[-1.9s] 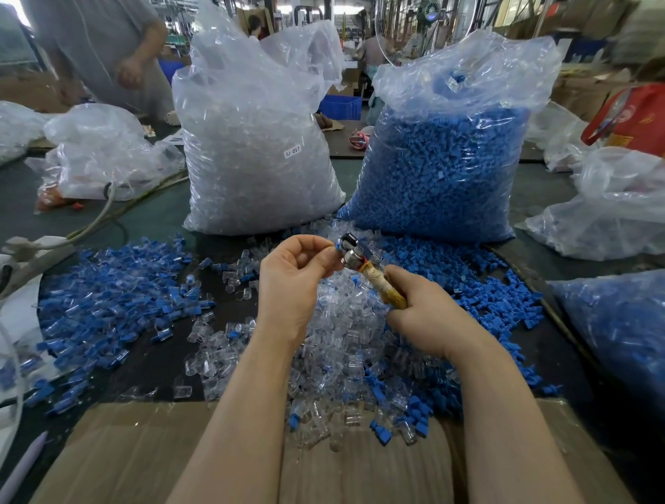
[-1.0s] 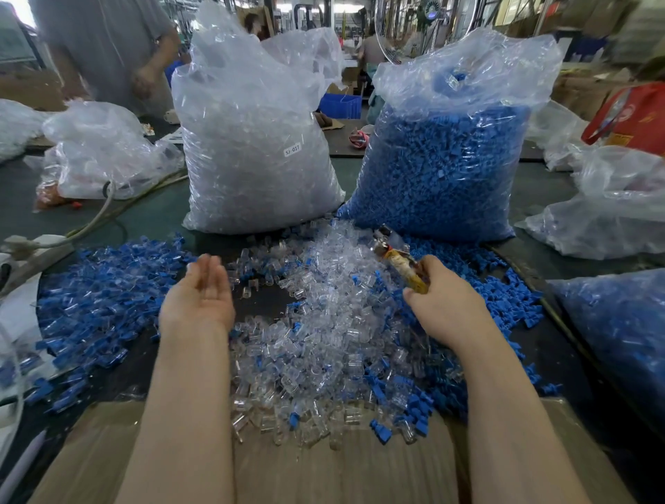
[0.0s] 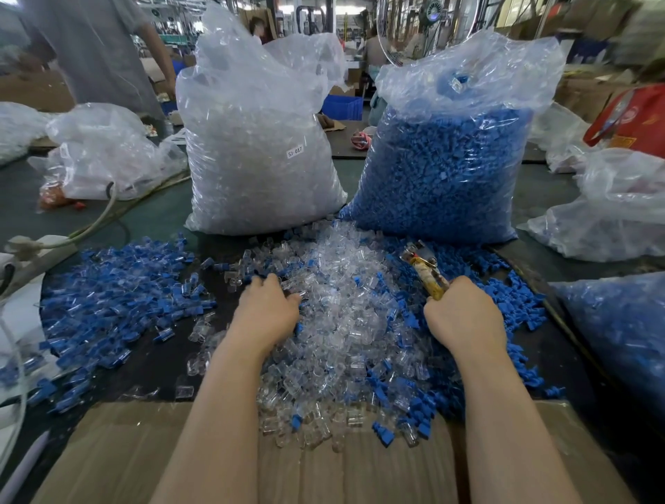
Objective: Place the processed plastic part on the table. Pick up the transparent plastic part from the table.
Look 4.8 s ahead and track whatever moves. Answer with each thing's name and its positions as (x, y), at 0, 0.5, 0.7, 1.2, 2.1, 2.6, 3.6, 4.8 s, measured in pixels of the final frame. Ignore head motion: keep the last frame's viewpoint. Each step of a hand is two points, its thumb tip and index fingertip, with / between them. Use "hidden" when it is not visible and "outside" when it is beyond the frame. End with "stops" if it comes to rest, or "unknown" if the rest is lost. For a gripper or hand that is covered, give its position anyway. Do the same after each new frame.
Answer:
pliers with yellow taped handle: (428, 275) (421, 286) (419, 284) (418, 249) (403, 235) (423, 234) (408, 229) (382, 238)
small clear and blue plastic part: hidden hidden hidden hidden (376, 262) (370, 263) (357, 265) (367, 258)
left hand: (295, 292)/(270, 275) (312, 294)/(306, 272) (324, 294)/(332, 269) (366, 281)/(366, 267) (370, 266)/(375, 260) (365, 294)/(360, 278) (358, 266)/(355, 260) (366, 261)/(364, 256)
right hand: (436, 301)/(450, 299) (434, 314)/(443, 320) (429, 311)/(439, 314) (402, 274)/(413, 283) (372, 265)/(381, 268) (395, 257)/(396, 262) (381, 255)/(389, 253) (371, 262)/(378, 253)

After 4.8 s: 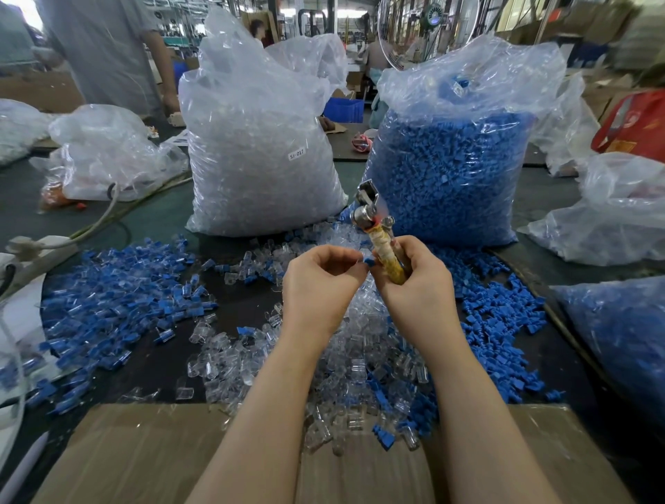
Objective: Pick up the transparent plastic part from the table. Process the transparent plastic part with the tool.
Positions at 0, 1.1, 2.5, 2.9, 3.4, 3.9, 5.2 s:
pliers with yellow taped handle: (381, 241) (383, 248) (368, 267) (364, 271) (361, 271) (362, 271) (420, 264)
small clear and blue plastic part: (367, 261) (341, 244) (331, 235) (327, 239) (327, 243) (328, 245) hidden
left hand: (365, 264)/(363, 259) (337, 246)/(337, 245) (323, 239)/(326, 236) (323, 242)/(325, 238) (326, 244)/(326, 240) (327, 245)/(329, 242) (182, 288)/(179, 281)
right hand: (370, 265)/(377, 256) (370, 278)/(376, 282) (358, 299)/(370, 290) (359, 308)/(364, 288) (366, 311)/(362, 286) (370, 316)/(362, 290) (419, 276)/(424, 279)

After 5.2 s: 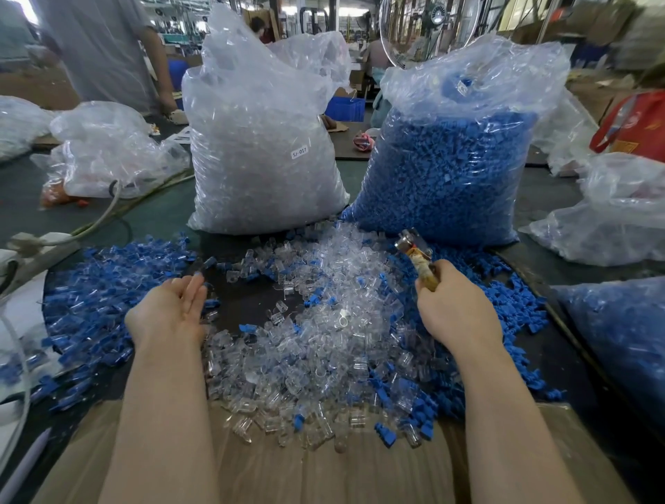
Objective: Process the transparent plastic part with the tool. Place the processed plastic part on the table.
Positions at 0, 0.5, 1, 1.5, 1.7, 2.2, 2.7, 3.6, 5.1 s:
pliers with yellow taped handle: (421, 263) (425, 283) (419, 291) (422, 270) (423, 253) (415, 233) (407, 228) (396, 232) (372, 263)
small clear and blue plastic part: hidden hidden hidden hidden hidden hidden hidden (373, 251) (341, 237)
left hand: (184, 286)/(181, 279) (204, 315)/(193, 311) (320, 299)/(322, 281) (330, 283)/(337, 275) (336, 270)/(338, 263) (342, 253)/(331, 242) (347, 254)/(346, 240) (371, 254)/(373, 251) (335, 237)/(338, 238)
right hand: (420, 275)/(425, 278) (435, 311)/(448, 306) (430, 316)/(438, 320) (426, 293)/(436, 291) (412, 272)/(419, 275) (393, 254)/(396, 260) (383, 252)/(394, 259) (378, 253)/(387, 262) (362, 292)/(366, 286)

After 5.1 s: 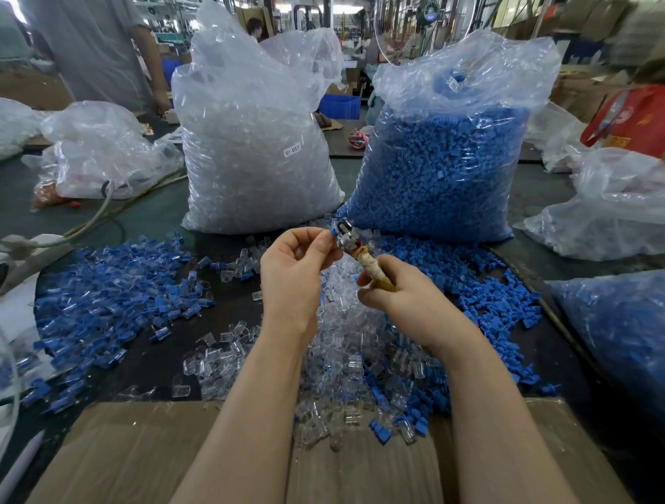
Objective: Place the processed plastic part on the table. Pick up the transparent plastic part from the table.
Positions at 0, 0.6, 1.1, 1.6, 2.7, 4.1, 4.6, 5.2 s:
pliers with yellow taped handle: (367, 261) (363, 264) (408, 264) (419, 284) (417, 267) (388, 236) (396, 228) (393, 229)
right hand: (357, 290)/(360, 284) (371, 292)/(366, 291) (408, 285)/(415, 291) (425, 309)/(435, 313) (414, 286)/(428, 287) (368, 259)/(366, 260) (368, 249)/(373, 251) (372, 245)/(374, 248)

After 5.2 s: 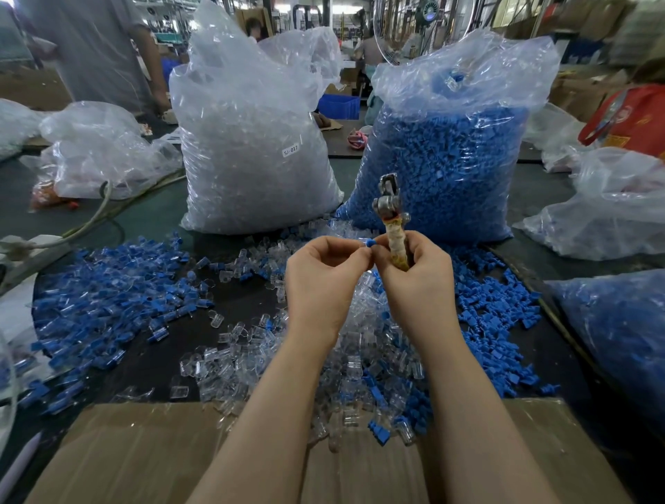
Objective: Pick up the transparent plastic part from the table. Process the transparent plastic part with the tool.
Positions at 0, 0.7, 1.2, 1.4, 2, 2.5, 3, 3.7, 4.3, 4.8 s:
pliers with yellow taped handle: (394, 229) (381, 252) (376, 265) (374, 266) (375, 266) (403, 270) (417, 281) (413, 294) (414, 283) (400, 244)
small clear and blue plastic part: (369, 243) (341, 239) (346, 242) (345, 243) (313, 237) hidden hidden hidden hidden hidden
left hand: (367, 252)/(364, 249) (342, 243)/(341, 245) (339, 243)/(339, 243) (338, 244)/(340, 245) (311, 240)/(311, 238) (139, 297)/(175, 299) (224, 287)/(211, 290) (319, 281)/(314, 268) (345, 270)/(339, 272) (351, 268)/(348, 262)
right hand: (373, 245)/(375, 248) (368, 277)/(368, 274) (369, 293)/(366, 285) (374, 296)/(366, 289) (372, 290)/(368, 288) (397, 285)/(405, 291) (421, 302)/(434, 304) (418, 312)/(431, 316) (418, 295)/(429, 298) (378, 265)/(378, 263)

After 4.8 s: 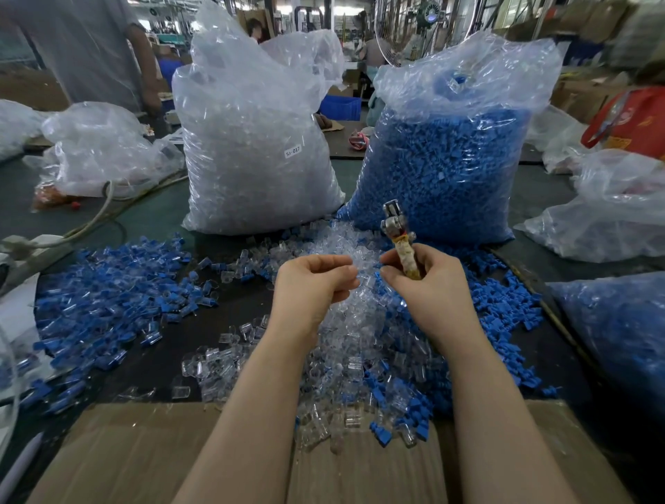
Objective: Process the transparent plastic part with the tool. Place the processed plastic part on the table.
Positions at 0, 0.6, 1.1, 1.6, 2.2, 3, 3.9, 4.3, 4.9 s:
pliers with yellow taped handle: (403, 246) (389, 241) (389, 240) (381, 269) (378, 272) (376, 271) (420, 280) (423, 285) (412, 297)
small clear and blue plastic part: (356, 271) (370, 261) (367, 255) (351, 248) (349, 246) (347, 245) hidden hidden hidden
left hand: (355, 270)/(351, 264) (365, 265)/(366, 259) (367, 254)/(362, 256) (346, 251)/(345, 248) (345, 250)/(345, 246) (341, 247)/(343, 244) unknown
right hand: (381, 267)/(381, 265) (373, 259)/(385, 257) (380, 264)/(375, 256) (371, 296)/(369, 287) (377, 300)/(370, 294) (375, 299)/(370, 296) (422, 299)/(427, 299) (426, 308)/(434, 309) (413, 310)/(427, 314)

